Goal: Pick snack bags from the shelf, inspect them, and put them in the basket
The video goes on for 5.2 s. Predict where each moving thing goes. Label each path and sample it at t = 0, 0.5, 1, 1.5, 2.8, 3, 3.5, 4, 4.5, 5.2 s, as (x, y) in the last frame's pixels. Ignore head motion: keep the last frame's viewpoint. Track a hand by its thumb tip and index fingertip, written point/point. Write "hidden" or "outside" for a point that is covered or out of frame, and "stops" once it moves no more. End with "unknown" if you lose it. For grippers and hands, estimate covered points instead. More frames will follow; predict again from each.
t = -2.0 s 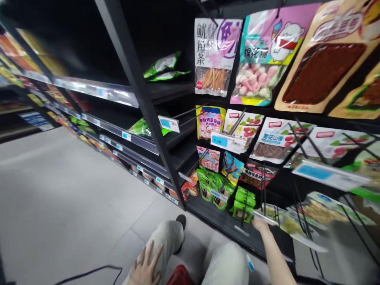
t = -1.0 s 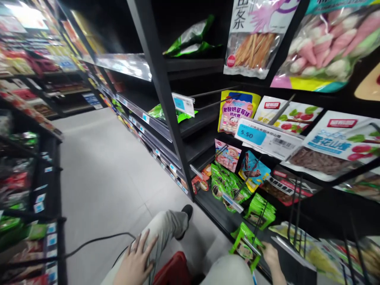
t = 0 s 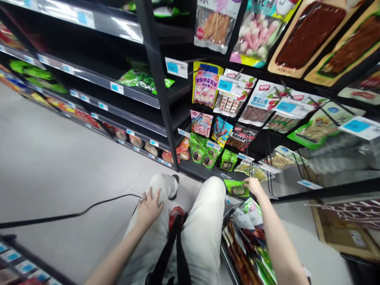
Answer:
green snack bag: (237, 188) (258, 241) (169, 188) (165, 182) (168, 180) stops
green snack bag: hidden (222, 212) (170, 191) (145, 180) (148, 179) stops
left hand: (161, 201)/(159, 189) (190, 233)/(190, 195) (156, 210)/(155, 177) (156, 194)/(152, 181) (159, 193)/(155, 180) stops
right hand: (245, 184)/(242, 183) (291, 223)/(285, 212) (179, 153)/(186, 149) (168, 186)/(171, 179) (171, 184)/(173, 180) stops

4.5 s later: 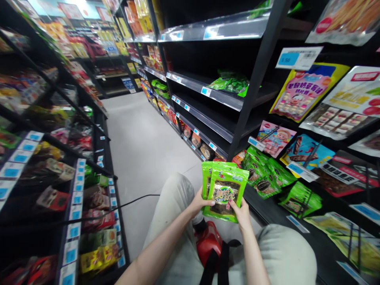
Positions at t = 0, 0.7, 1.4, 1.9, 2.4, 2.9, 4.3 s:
green snack bag: (226, 193) (226, 194) (227, 194) (264, 195) (239, 187) hidden hidden
green snack bag: (206, 180) (207, 181) (208, 183) (212, 183) (218, 190) (222, 194) (223, 194)
left hand: (215, 204)/(212, 187) (215, 202)/(213, 186) (211, 190)/(210, 185) (206, 186)/(208, 184) (209, 190)/(213, 189) (213, 194)/(215, 189) (213, 194)/(215, 188)
right hand: (230, 199)/(231, 196) (229, 199)/(230, 194) (232, 197)/(234, 194) (264, 200)/(268, 198) (235, 196)/(233, 193) (230, 199)/(231, 192) (230, 197)/(229, 193)

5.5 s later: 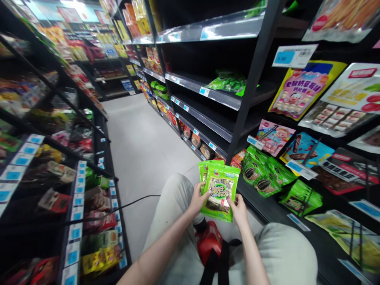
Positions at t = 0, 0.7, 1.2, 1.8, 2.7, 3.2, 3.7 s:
green snack bag: (203, 176) (212, 179) hidden hidden (237, 189) (221, 190) (220, 195)
green snack bag: (220, 192) (223, 184) (219, 190) (219, 194) (217, 192) hidden hidden
left hand: (210, 192)/(207, 184) (212, 197)/(220, 195) (211, 195)/(214, 189) (209, 195)/(213, 192) (213, 193)/(213, 183) (212, 197)/(215, 194) (211, 200)/(214, 195)
right hand: (228, 198)/(231, 199) (216, 200)/(222, 194) (235, 198)/(238, 194) (234, 197)/(231, 196) (233, 199)/(240, 198) (208, 206)/(211, 197) (231, 200)/(234, 194)

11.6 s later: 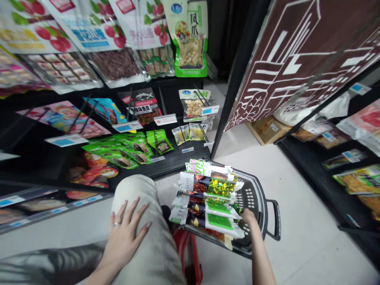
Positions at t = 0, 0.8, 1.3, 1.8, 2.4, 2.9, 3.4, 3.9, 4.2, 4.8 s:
white bag of beef cubes: (220, 186) (211, 186) (141, 205) outside (58, 228) (49, 230) (46, 231) (53, 224) (62, 202) (27, 238)
left hand: (146, 222)/(147, 205) (136, 229)/(139, 210) (110, 253)/(117, 217) outside unknown
right hand: (241, 213)/(241, 213) (208, 193)/(212, 195) unknown

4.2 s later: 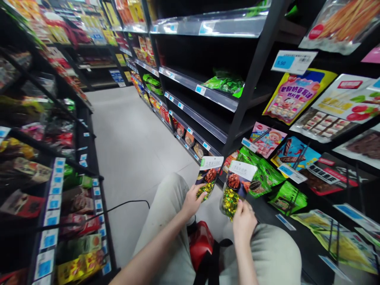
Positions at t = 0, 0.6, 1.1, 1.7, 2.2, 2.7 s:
white bag of beef cubes: (236, 190) (218, 192) (220, 197) (220, 199) (219, 203) (211, 189)
white bag of beef cubes: (207, 177) hidden hidden hidden (242, 218) (249, 196)
left hand: (205, 193)/(207, 186) (206, 191)/(210, 191) (206, 191)/(210, 191) (206, 192)/(209, 192) (203, 189)/(209, 192) (201, 187)/(201, 178)
right hand: (240, 201)/(240, 200) (219, 204)/(217, 197) (233, 204)/(232, 200) (241, 200)/(239, 200) (234, 205)/(232, 204) (250, 208)/(252, 208)

